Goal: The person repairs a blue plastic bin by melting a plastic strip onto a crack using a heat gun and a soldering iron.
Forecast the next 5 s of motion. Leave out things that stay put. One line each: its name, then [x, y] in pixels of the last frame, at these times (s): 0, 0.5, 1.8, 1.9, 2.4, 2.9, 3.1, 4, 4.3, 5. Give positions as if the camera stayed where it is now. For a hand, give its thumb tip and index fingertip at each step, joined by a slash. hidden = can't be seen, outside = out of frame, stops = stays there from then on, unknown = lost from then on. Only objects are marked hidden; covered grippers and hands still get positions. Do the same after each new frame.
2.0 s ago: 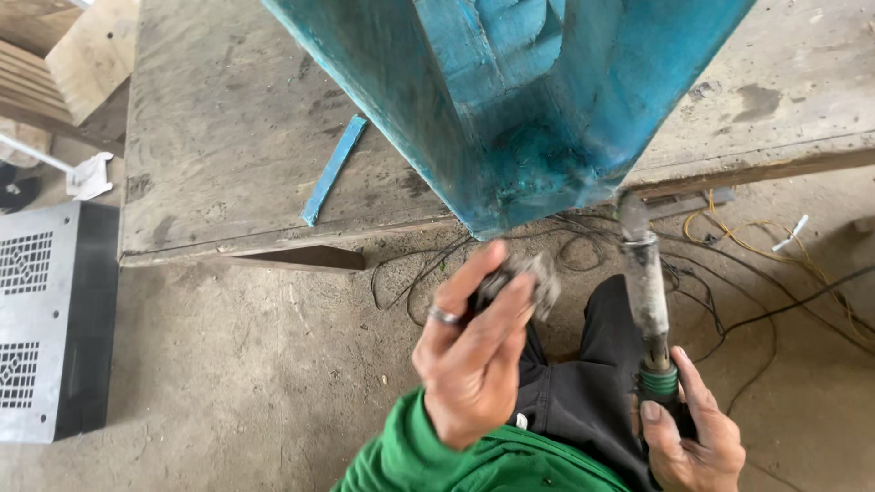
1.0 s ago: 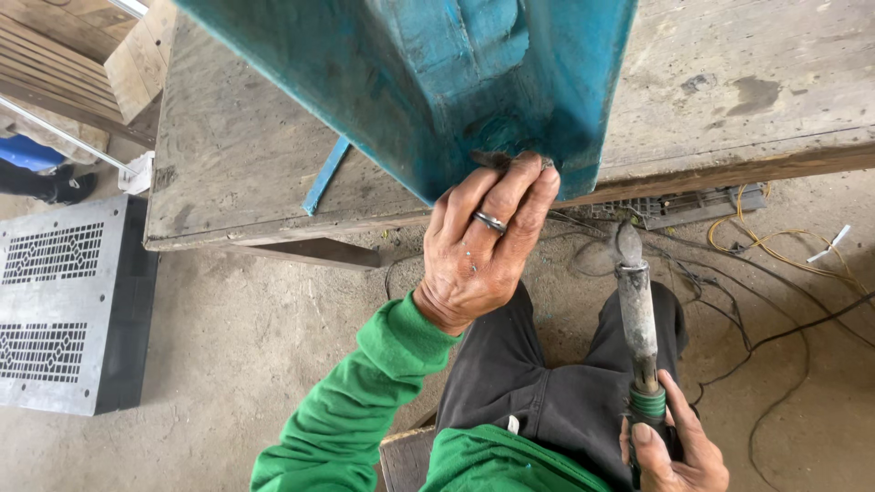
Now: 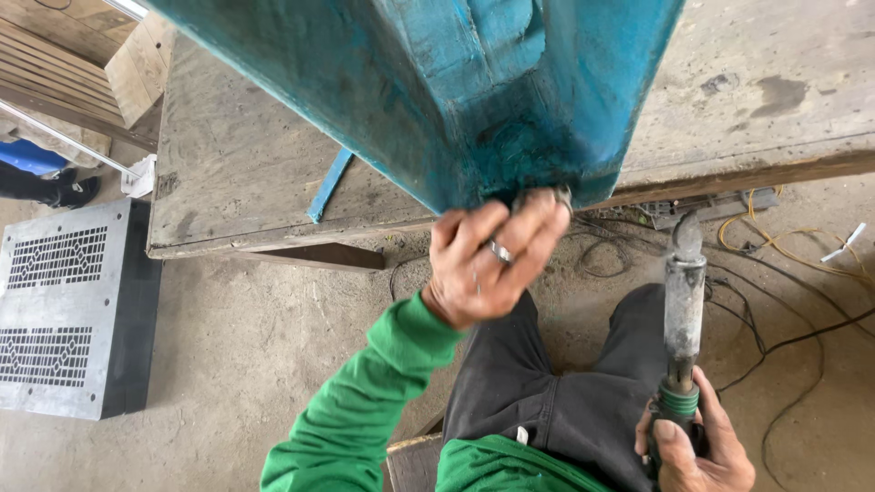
soldering iron with green handle: [681, 348] [601, 312] [582, 285] [582, 285] [578, 288] [577, 287] [577, 288] [574, 284] [578, 283] [583, 285]
dirty gray rag: [544, 200] [505, 267] hidden hidden hidden hidden hidden hidden hidden hidden
left hand: [546, 233]/[559, 217] [506, 280]/[508, 264] [446, 201]/[405, 175] [444, 203]/[402, 177] [450, 206]/[413, 177] [447, 206]/[411, 179] [450, 205]/[410, 177] [446, 206]/[408, 182] [448, 211]/[412, 184] [450, 208]/[415, 182]
right hand: [664, 424]/[697, 377] [600, 371]/[622, 326] [576, 328]/[593, 285] [577, 326]/[594, 284] [573, 328]/[594, 284] [569, 333]/[593, 287] [573, 336]/[593, 290] [570, 320]/[594, 279] [572, 312]/[600, 277] [574, 315]/[603, 279]

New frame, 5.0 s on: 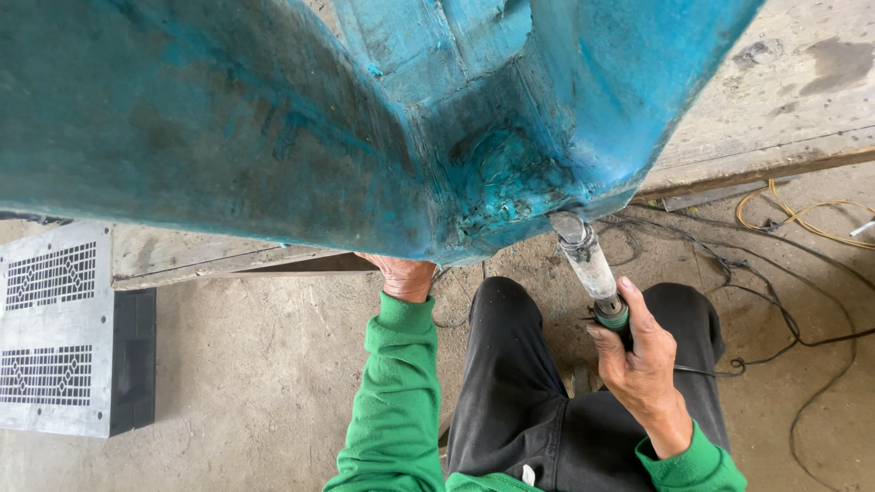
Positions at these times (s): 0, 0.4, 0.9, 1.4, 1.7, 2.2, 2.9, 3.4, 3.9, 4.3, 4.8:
soldering iron with green handle: [602, 288] [598, 289] [599, 298] [599, 306] [619, 329] [593, 353] [615, 335] [661, 287] [663, 291] [639, 293] [623, 324]
dirty gray rag: hidden hidden hidden hidden hidden hidden [372, 253] [454, 317] [468, 304] [494, 313] [470, 320]
left hand: [441, 204]/[397, 179] [438, 203]/[399, 178] [442, 205]/[396, 178] [436, 203]/[394, 177] [439, 191]/[396, 165] [423, 183]/[400, 163] [356, 263]/[359, 238] [431, 316]/[426, 283] [465, 322]/[434, 277] [496, 333]/[465, 296] [485, 338]/[447, 314]
right hand: [591, 323]/[626, 283] [589, 327]/[619, 285] [589, 343]/[610, 293] [593, 357]/[612, 301] [627, 420]/[655, 351] [599, 451]/[638, 390] [623, 432]/[654, 368] [681, 348]/[711, 295] [705, 354]/[718, 290] [669, 353]/[692, 295] [632, 407]/[670, 359]

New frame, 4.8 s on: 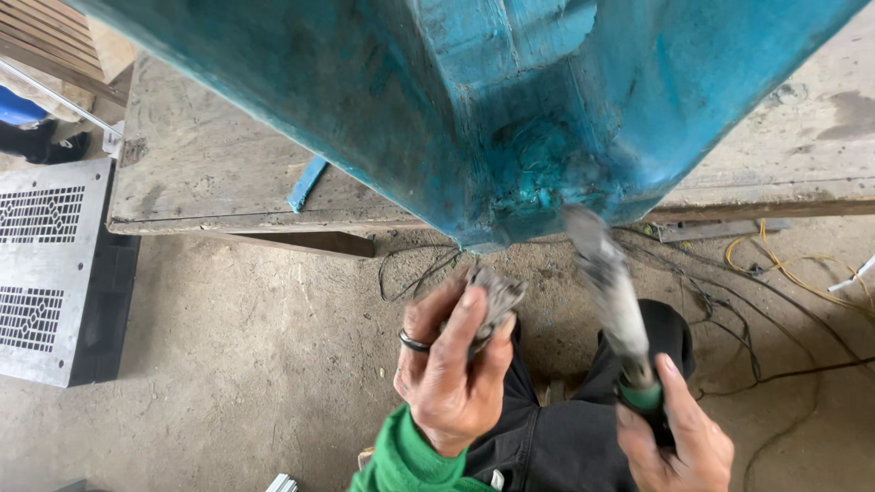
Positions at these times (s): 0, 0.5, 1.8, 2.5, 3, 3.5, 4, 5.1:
soldering iron with green handle: [626, 335] [660, 382] [599, 334] [591, 322] [596, 326] [590, 336] [574, 337] [594, 373]
dirty gray rag: [495, 301] [587, 211] [558, 283] [545, 308] [581, 354] [549, 342] [447, 262] hidden
left hand: [504, 322]/[476, 290] [547, 242]/[557, 199] [543, 295]/[547, 268] [525, 307]/[535, 283] [577, 356]/[592, 346] [544, 346]/[547, 315] [465, 268]/[420, 229] [451, 199]/[432, 176]
right hand: [627, 417]/[670, 372] [678, 407]/[642, 412] [598, 396]/[622, 347] [584, 378]/[608, 327] [591, 394]/[619, 338] [588, 396]/[611, 345] [585, 413]/[615, 358] [606, 459]/[637, 402]

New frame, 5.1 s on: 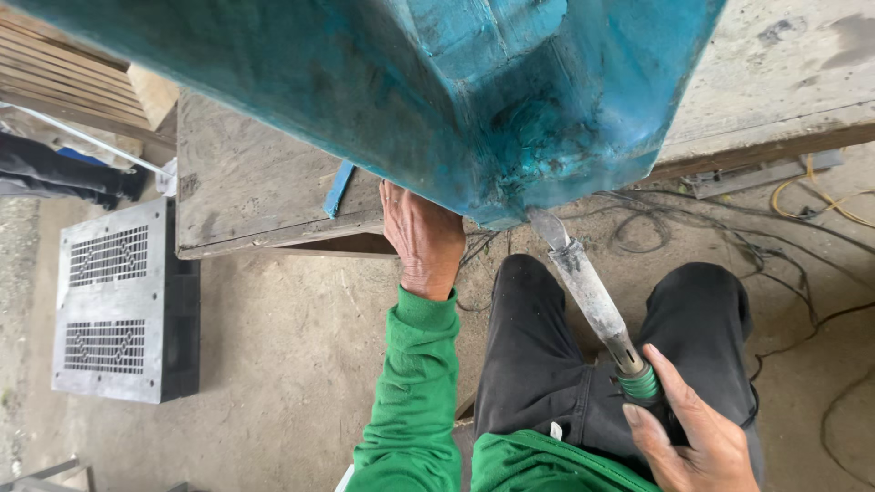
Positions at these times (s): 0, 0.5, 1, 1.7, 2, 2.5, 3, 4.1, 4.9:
soldering iron with green handle: [611, 332] [628, 333] [610, 336] [614, 332] [607, 311] [593, 303] [576, 301] [589, 292] [583, 291]
dirty gray rag: hidden hidden [438, 242] [408, 183] [408, 183] [408, 183] [408, 183] hidden hidden
blue plastic strip: [339, 186] [339, 186] [339, 186] [339, 186] [356, 130] [338, 135] [442, 292] [477, 237] [484, 224]
left hand: [457, 183]/[437, 164] [434, 194]/[424, 177] [450, 225]/[440, 213] [451, 246]/[443, 228] [367, 149]/[342, 130] [337, 149]/[326, 145] [456, 317]/[451, 282] [484, 275]/[479, 261] [489, 265]/[481, 250]
right hand: [631, 411]/[655, 354] [642, 419]/[652, 364] [629, 416]/[642, 359] [622, 419]/[649, 364] [606, 400]/[629, 344] [601, 389]/[618, 328] [588, 376]/[600, 314] [610, 357]/[617, 297] [618, 356]/[608, 298]

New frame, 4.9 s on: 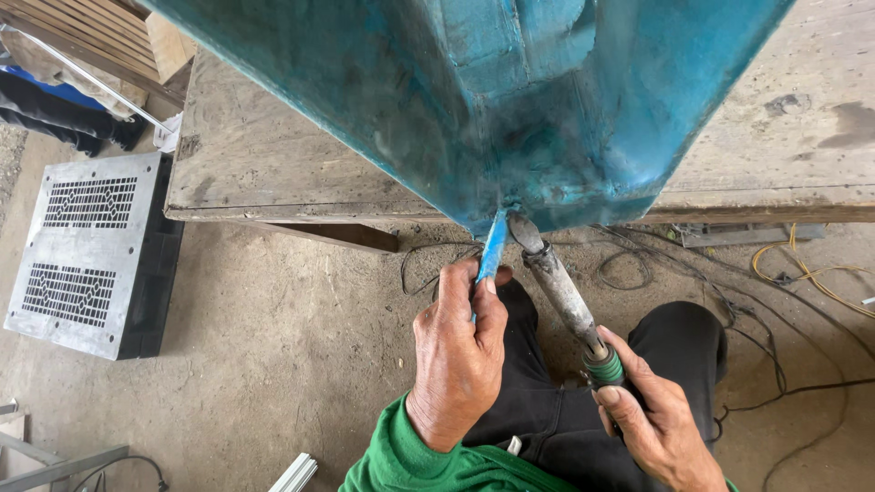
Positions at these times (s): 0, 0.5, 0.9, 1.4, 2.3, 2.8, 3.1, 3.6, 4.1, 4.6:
soldering iron with green handle: [578, 321] [581, 319] [582, 322] [585, 322] [583, 337] [582, 331] [589, 329] [578, 342] [582, 328] [584, 326]
blue plastic strip: [492, 250] [493, 245] [492, 245] [493, 239] stops

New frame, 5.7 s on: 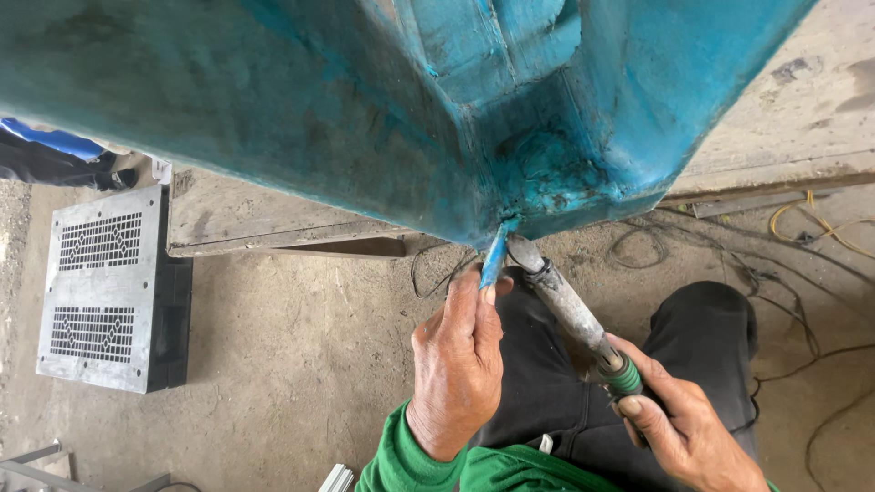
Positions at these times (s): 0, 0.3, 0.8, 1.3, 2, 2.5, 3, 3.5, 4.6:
soldering iron with green handle: [589, 335] [589, 333] [589, 332] [592, 330] [592, 331] [630, 326] [611, 330] [593, 337] [598, 335]
left hand: [488, 297]/[488, 274] [488, 293]/[491, 276] [490, 297]/[494, 277] [488, 294]/[489, 270] [489, 298]/[494, 282] [487, 295]/[486, 268] [491, 294]/[488, 274] [489, 297]/[485, 275] [491, 294]/[499, 290]
right hand: [625, 401]/[610, 339] [623, 398]/[609, 338] [625, 398]/[607, 339] [626, 392]/[616, 330] [627, 395]/[610, 334] [684, 399]/[670, 335] [648, 402]/[636, 335] [627, 401]/[612, 339] [625, 400]/[625, 340]

